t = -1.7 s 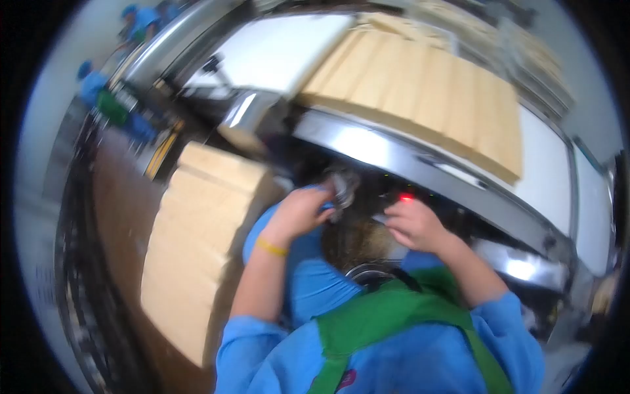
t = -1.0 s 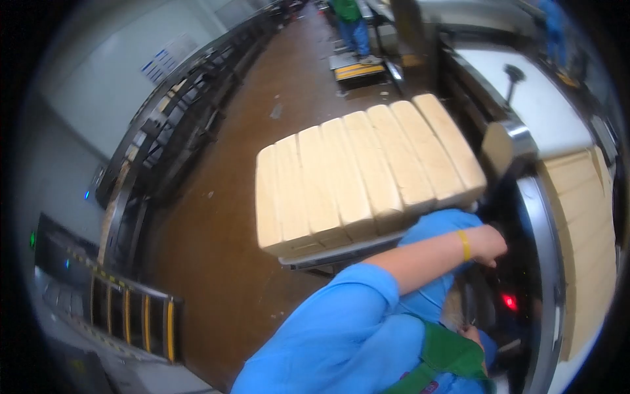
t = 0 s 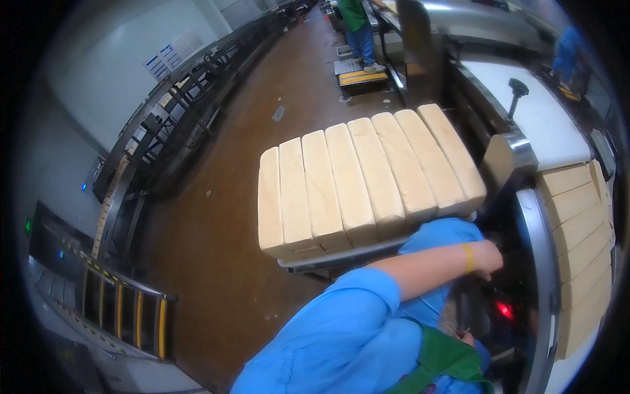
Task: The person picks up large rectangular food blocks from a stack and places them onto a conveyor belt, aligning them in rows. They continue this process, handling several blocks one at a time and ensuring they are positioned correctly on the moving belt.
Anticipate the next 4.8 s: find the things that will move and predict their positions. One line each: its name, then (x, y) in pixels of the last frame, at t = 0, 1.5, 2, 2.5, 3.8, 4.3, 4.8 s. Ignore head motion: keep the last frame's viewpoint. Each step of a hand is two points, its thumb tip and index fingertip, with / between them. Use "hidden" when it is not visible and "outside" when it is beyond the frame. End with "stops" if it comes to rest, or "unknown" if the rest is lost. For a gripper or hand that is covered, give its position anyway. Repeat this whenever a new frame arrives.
bunch of five long beige food blocks: (323, 189) (323, 189) (323, 189) (323, 189) hidden hidden (312, 178)
left hand: (483, 282)/(487, 270) (484, 281)/(487, 269) (542, 259)/(552, 255) outside/(571, 346) unknown

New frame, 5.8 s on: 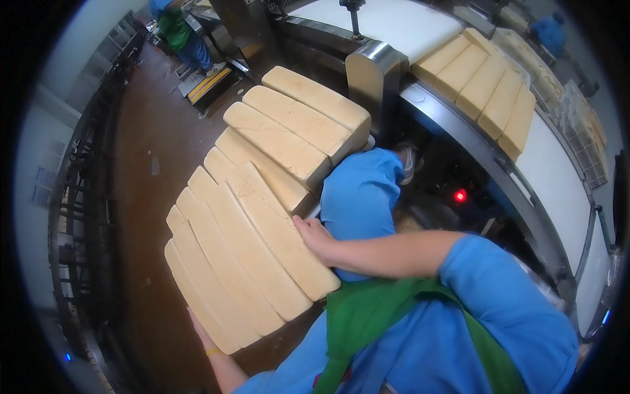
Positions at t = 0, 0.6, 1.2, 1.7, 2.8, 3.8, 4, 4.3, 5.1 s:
bunch of five long beige food blocks: (246, 261) (257, 280) (263, 227) (510, 126) (564, 181) (549, 149) (538, 141) stops
left hand: (189, 308)/(200, 297) (201, 341)/(210, 322) (176, 303)/(184, 257) (337, 202)/(355, 132) (532, 180)/(538, 152) (530, 172)/(537, 160) (520, 170)/(524, 160) (387, 117)/(379, 106) (268, 155)/(249, 155)
right hand: (292, 219)/(296, 226) (281, 241)/(281, 249) (324, 220)/(304, 205) (546, 218)/(532, 173) (576, 214)/(580, 221) (546, 204)/(557, 190) (510, 233)/(514, 223) (484, 243)/(484, 236) (455, 239)/(454, 229)

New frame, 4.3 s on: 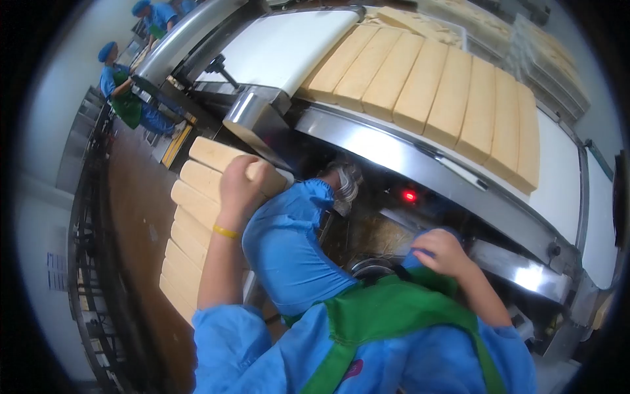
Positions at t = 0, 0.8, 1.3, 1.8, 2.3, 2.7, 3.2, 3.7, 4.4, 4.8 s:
long beige food block: (200, 205) (201, 219) (235, 171) (550, 135) (527, 131) (519, 130) stops
long beige food block: (202, 180) (202, 180) (202, 180) (202, 180) (219, 185) (212, 195) (231, 166) (566, 134) (537, 135) (511, 128)
long beige food block: (222, 160) (222, 160) (222, 160) (222, 160) (222, 160) (222, 160) (222, 160) (222, 160) (229, 164) (216, 191)
left hand: (265, 168)/(257, 160) (202, 224)/(193, 225) (249, 245)/(212, 189) (253, 175)/(250, 163) (232, 162)/(223, 157) (210, 189)/(199, 187) (228, 210)/(203, 168) (262, 151)/(263, 145) (251, 158)/(247, 164) (217, 195)/(205, 184)
right hand: (417, 256)/(415, 248) (375, 262)/(371, 252) (315, 266)/(313, 198) (545, 174)/(563, 161) (524, 153)/(531, 147) (519, 161)/(528, 151) (363, 248)/(368, 188) (546, 174)/(567, 163) (531, 158)/(540, 153) (525, 171)/(533, 158)

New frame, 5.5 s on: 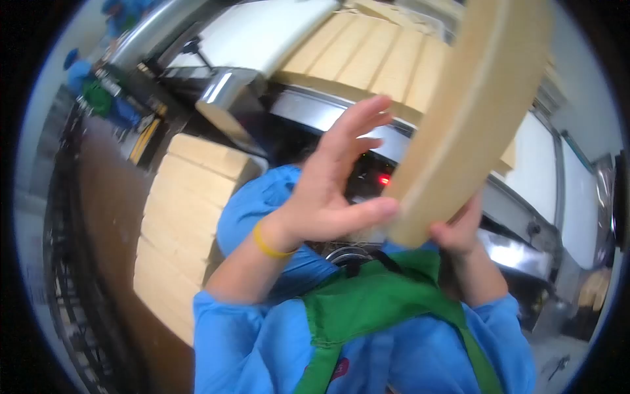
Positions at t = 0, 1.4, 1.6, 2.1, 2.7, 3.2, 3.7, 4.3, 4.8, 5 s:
long beige food block: (472, 113) (507, 117) stops
left hand: (391, 209)/(364, 95) (316, 217)/(314, 196) stops
right hand: (434, 222)/(465, 145) (353, 230)/(352, 224) (364, 241)/(368, 237) stops

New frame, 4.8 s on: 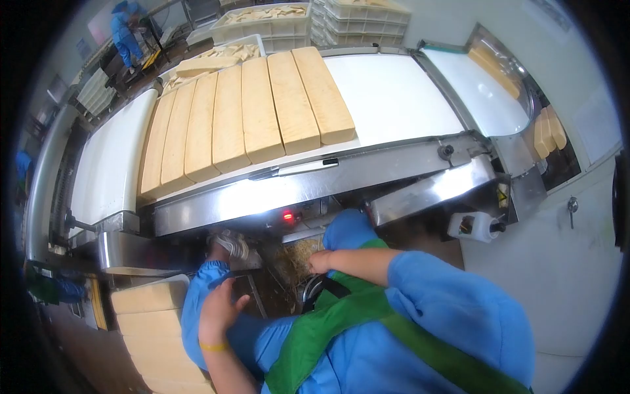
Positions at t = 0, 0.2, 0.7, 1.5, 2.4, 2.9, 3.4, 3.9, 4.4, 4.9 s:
left hand: (246, 298)/(232, 280) (246, 298)/(233, 282) (246, 297)/(231, 283) (246, 297)/(232, 284) (247, 295)/(232, 283) (247, 296)/(232, 284) (247, 296)/(232, 282) (247, 296)/(231, 282) (186, 315)/(178, 309) outside

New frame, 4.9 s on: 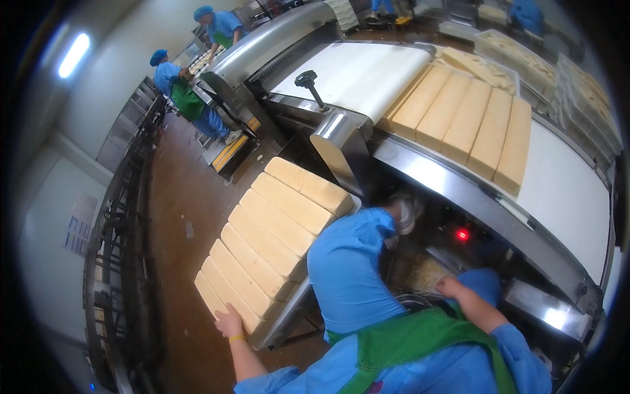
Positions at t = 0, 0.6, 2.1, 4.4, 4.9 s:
long beige food block: (214, 303) (212, 308) (524, 139) (510, 136) (510, 136)
long beige food block: (229, 294) (229, 294) (235, 293) (531, 155) (531, 155)
left hand: (230, 303)/(216, 310) (211, 315)/(218, 309) (250, 282)/(233, 286) unknown
right hand: (434, 290)/(436, 286) (434, 286)/(435, 282) (507, 164)/(517, 147) unknown

